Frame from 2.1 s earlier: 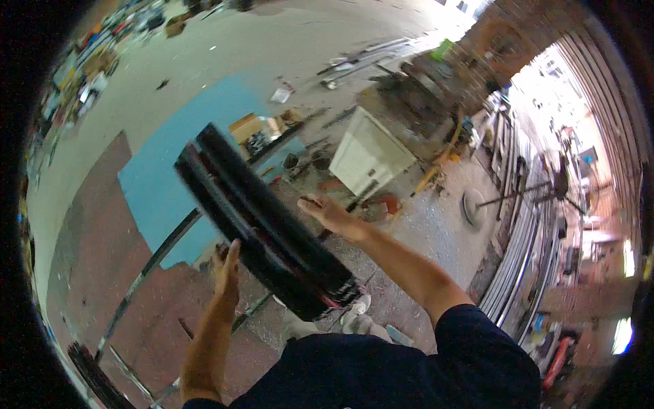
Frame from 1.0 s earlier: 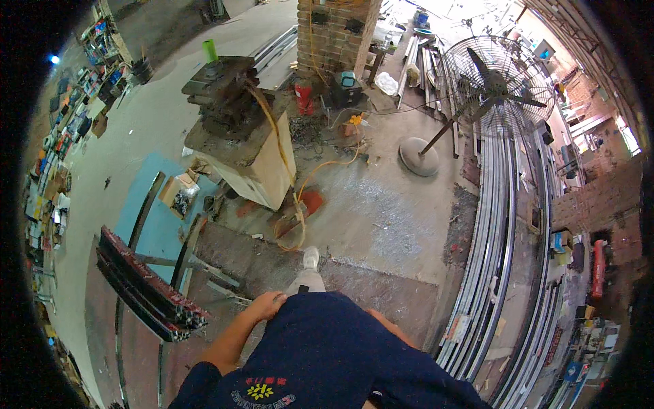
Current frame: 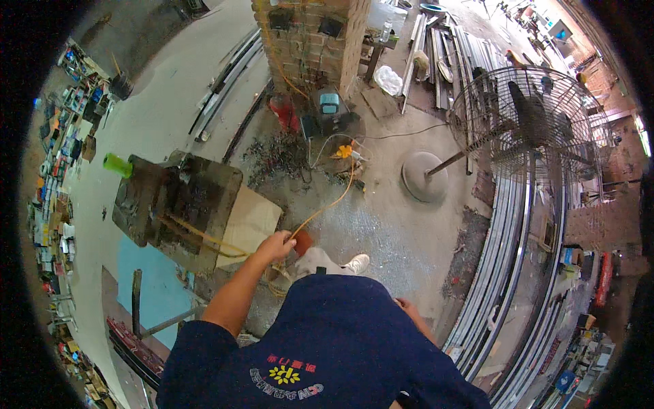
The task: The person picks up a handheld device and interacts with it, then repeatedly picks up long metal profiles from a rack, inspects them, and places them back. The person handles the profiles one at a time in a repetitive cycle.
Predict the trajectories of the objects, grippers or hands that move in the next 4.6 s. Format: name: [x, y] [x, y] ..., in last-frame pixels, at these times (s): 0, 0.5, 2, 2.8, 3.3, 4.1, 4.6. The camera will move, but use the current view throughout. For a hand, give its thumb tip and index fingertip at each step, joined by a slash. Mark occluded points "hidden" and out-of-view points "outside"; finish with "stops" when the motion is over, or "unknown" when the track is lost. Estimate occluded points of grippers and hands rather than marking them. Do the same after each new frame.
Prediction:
dark gray power bank with loop cord: [309, 126] [309, 126] [307, 144] [343, 151] [347, 142] [367, 130] [366, 125]
white charging cable: [326, 141] [326, 141] [340, 134] [354, 109] [358, 96] [370, 91] [386, 90]
left hand: [295, 241]/[291, 235] [295, 181]/[296, 170] [313, 148]/[312, 151] [349, 147]/[344, 148] [350, 142]/[349, 135] [374, 121]/[370, 119] [359, 105]/[379, 120]
right hand: [394, 300]/[394, 300] [413, 271]/[415, 272] [381, 244]/[383, 250] [424, 246]/[426, 249] [409, 250]/[412, 252] [367, 150]/[366, 152] [369, 143]/[359, 148]

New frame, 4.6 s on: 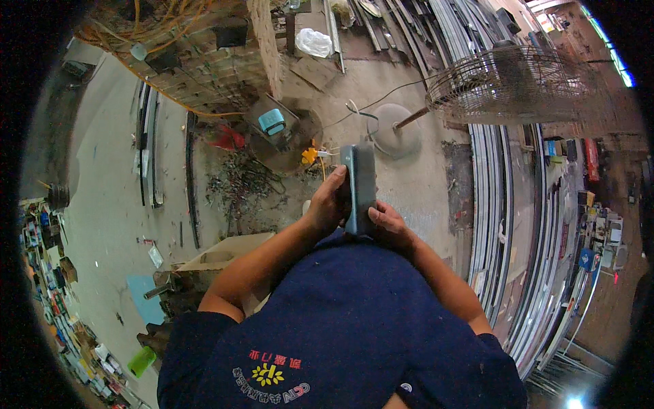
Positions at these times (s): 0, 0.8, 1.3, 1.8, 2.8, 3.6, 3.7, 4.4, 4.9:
dark gray power bank with loop cord: [358, 188] [344, 197] [346, 200] [350, 201] [346, 199] [353, 200] [354, 201] [345, 209] [343, 204]
white charging cable: [355, 108] [345, 118] [350, 121] [366, 125] [363, 127] [381, 135] [383, 137] [407, 121] [378, 142]
left hand: [339, 166]/[367, 168] [323, 162]/[361, 162] [326, 164]/[365, 165] [333, 170]/[366, 176] [334, 164]/[367, 173] [344, 165]/[374, 178] [348, 165]/[377, 180] [339, 176]/[372, 192] [333, 170]/[367, 183]
right hand: [369, 209]/[353, 205] [349, 225]/[343, 204] [355, 223]/[348, 210] [365, 207]/[360, 208] [370, 142]/[370, 151] [369, 147]/[367, 158] [374, 147]/[371, 158] [410, 144]/[401, 145] [377, 162]/[371, 169]

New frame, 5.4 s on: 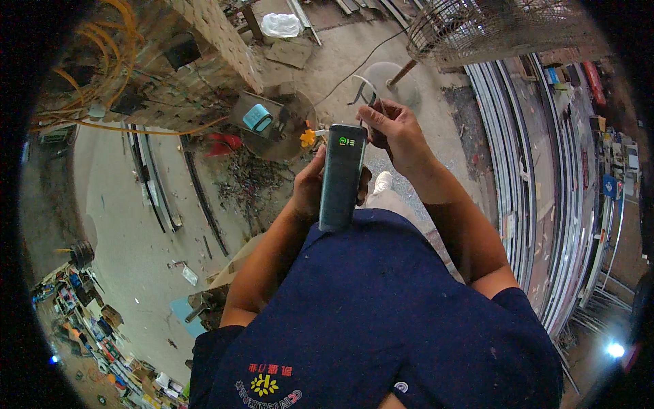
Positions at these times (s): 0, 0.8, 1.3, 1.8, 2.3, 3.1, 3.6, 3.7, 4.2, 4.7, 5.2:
dark gray power bank with loop cord: [342, 177] [345, 172] [311, 189] [298, 196] [294, 182] [303, 188] [298, 194] [299, 192] [300, 190] [309, 197] [313, 202]
white charging cable: [366, 83] [391, 75] [378, 90] [355, 124] [323, 138] [339, 135] [326, 137] [325, 137] [322, 135] [319, 133] [318, 141]
left hand: [321, 144]/[366, 150] [320, 151]/[368, 158] [293, 180]/[333, 174] [274, 188]/[325, 180] [272, 171]/[315, 159] [283, 175]/[329, 177] [278, 181]/[319, 172] [279, 180]/[319, 177] [287, 179]/[324, 184] [299, 185]/[343, 188] [301, 192]/[343, 193]
right hand: [364, 109]/[362, 119] [379, 90]/[373, 99] [374, 99]/[358, 105] [354, 134]/[347, 132] [340, 162]/[333, 143] [353, 75]/[334, 82] [351, 136]/[341, 123] [340, 163]/[324, 154] [337, 173]/[319, 164] [358, 152]/[341, 143] [365, 161]/[363, 148]

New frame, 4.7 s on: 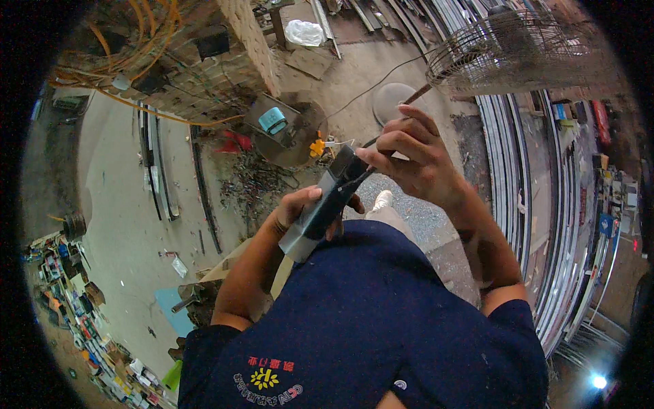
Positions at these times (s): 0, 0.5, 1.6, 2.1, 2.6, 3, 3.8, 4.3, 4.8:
dark gray power bank with loop cord: [325, 201] [327, 207] [330, 209] [327, 210] [335, 209] [335, 207] [333, 211] [334, 220] [333, 223]
white charging cable: [340, 143] [338, 150] [346, 148] [345, 148] [349, 149] [350, 147] [347, 152] [348, 159] [349, 163]
left hand: [317, 189]/[354, 198] [317, 196]/[353, 204] [323, 196]/[355, 207] [325, 197]/[352, 212] [335, 197]/[358, 212] [337, 197]/[358, 210] [329, 202]/[359, 207] [322, 212]/[357, 221] [321, 213]/[358, 225]
right hand: [377, 165]/[364, 155] [382, 174]/[382, 163] [378, 174]/[388, 165] [378, 170]/[385, 169] [388, 172]/[393, 171] [388, 172]/[395, 169] [389, 178]/[394, 171] [394, 195]/[403, 188] [394, 192]/[404, 189]

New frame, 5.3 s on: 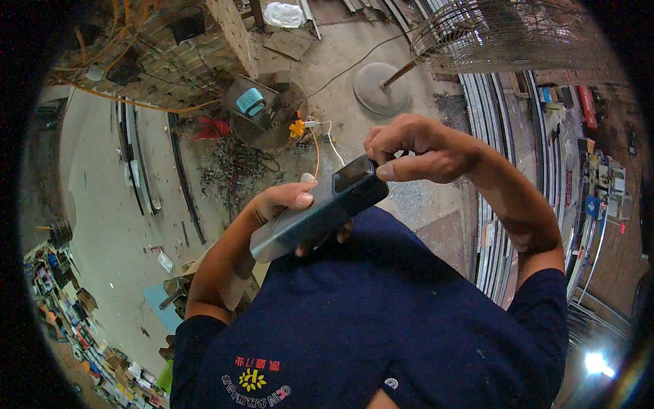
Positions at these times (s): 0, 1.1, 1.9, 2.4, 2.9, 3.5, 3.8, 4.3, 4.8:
dark gray power bank with loop cord: [321, 208] [317, 139] [342, 144] [343, 131] [339, 141] [341, 157] [337, 153] [340, 141] [355, 148]
white charging cable: [332, 142] [288, 110] [300, 114] [294, 125] [304, 125] [310, 128] [307, 125] [307, 109] [316, 113]
left hand: [307, 194]/[350, 212] [324, 137]/[326, 127] [351, 151]/[344, 133] [353, 162]/[339, 133] [351, 163]/[340, 135] [348, 156]/[347, 141] [344, 147]/[344, 135] [347, 140]/[343, 120] [366, 158]/[360, 124]
right hand: [385, 177]/[402, 172] [359, 133]/[351, 121] [372, 119]/[367, 95] [332, 123]/[365, 94] [331, 131]/[355, 89] [357, 117]/[351, 91] [356, 108]/[346, 87] [365, 103]/[355, 66] [380, 121]/[375, 67]

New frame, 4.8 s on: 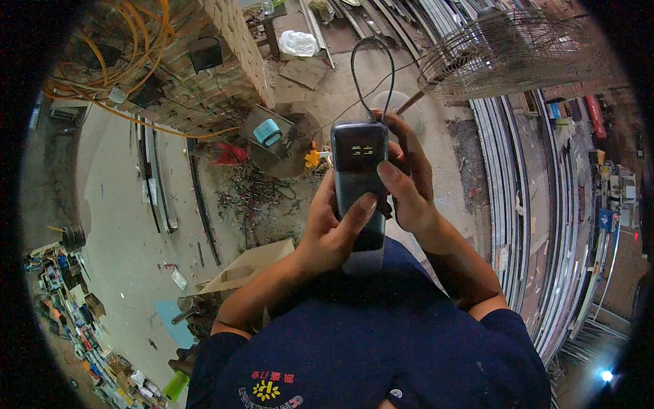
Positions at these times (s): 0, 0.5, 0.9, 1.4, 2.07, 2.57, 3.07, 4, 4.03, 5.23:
dark gray power bank with loop cord: [361, 189] [367, 197] [369, 198] [368, 197] [373, 183] [372, 188] [379, 184] [365, 204] [363, 204] [342, 177]
white charging cable: [326, 156] [331, 162] [330, 164] [329, 165] [339, 163] [342, 161] [346, 161] [336, 159] [335, 159] [359, 156]
left hand: [371, 198]/[366, 165] [375, 207]/[370, 168] [373, 205]/[371, 169] [374, 202]/[369, 164] [377, 195]/[379, 178] [379, 185]/[379, 172] [386, 186]/[386, 174] [371, 163]/[379, 165] [369, 162]/[378, 165] [322, 143]/[348, 150]
right hand: [383, 165]/[378, 112] [376, 194]/[383, 118] [378, 189]/[387, 116] [379, 170]/[384, 118] [386, 134]/[383, 109] [391, 133]/[385, 115] [397, 130]/[389, 117] [390, 147]/[377, 144] [389, 147]/[376, 146] [362, 225]/[368, 186]

